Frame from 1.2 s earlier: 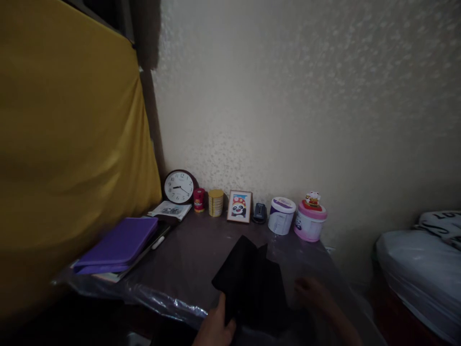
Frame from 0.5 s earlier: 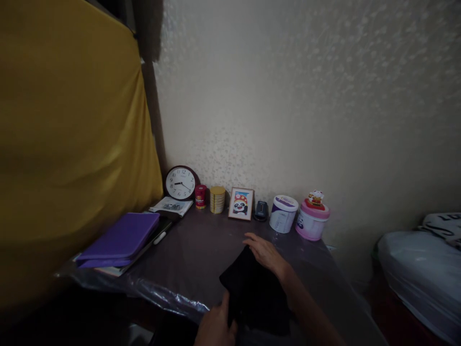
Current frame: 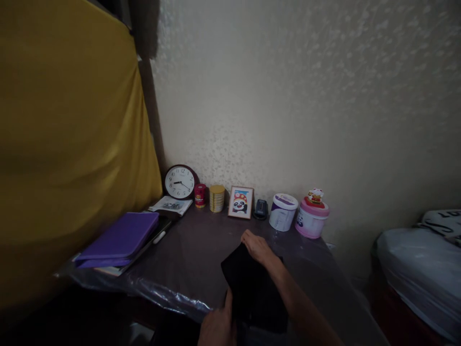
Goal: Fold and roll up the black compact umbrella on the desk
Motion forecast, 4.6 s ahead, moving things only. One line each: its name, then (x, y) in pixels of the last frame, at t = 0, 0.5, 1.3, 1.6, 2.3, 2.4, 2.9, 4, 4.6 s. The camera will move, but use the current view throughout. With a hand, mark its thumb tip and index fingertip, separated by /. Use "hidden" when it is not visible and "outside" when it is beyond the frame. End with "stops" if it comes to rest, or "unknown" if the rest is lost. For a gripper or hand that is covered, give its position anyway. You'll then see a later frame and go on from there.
left hand: (228, 327)/(229, 285) (228, 323)/(236, 282) (228, 324)/(233, 287) (229, 325)/(233, 289) (237, 320)/(231, 287) (237, 319)/(231, 286) (237, 319)/(231, 286) (238, 326)/(233, 293) (240, 326)/(231, 287)
right hand: (245, 240)/(242, 243) (242, 245)/(238, 247) (242, 269)/(236, 265) (245, 254)/(241, 254) (286, 261)/(282, 259) (286, 269)/(281, 267) (271, 287)/(274, 274) (229, 282)/(226, 285) (235, 282)/(227, 278)

